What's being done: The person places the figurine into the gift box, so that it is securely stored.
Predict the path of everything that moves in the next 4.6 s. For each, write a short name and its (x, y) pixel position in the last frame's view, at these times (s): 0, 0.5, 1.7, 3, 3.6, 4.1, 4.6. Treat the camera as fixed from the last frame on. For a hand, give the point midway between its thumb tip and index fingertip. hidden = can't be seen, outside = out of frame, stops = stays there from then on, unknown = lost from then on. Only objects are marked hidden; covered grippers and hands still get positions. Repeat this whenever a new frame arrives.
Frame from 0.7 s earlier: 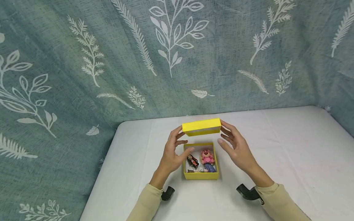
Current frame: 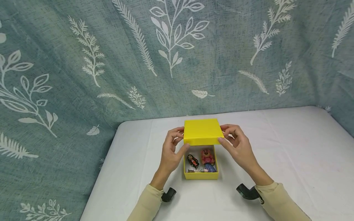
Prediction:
yellow box lid: (203, 131) (202, 134) (203, 147) (201, 157) stops
left hand: (190, 139) (189, 146) (192, 151) (192, 161) stops
right hand: (224, 137) (224, 141) (221, 147) (215, 159) stops

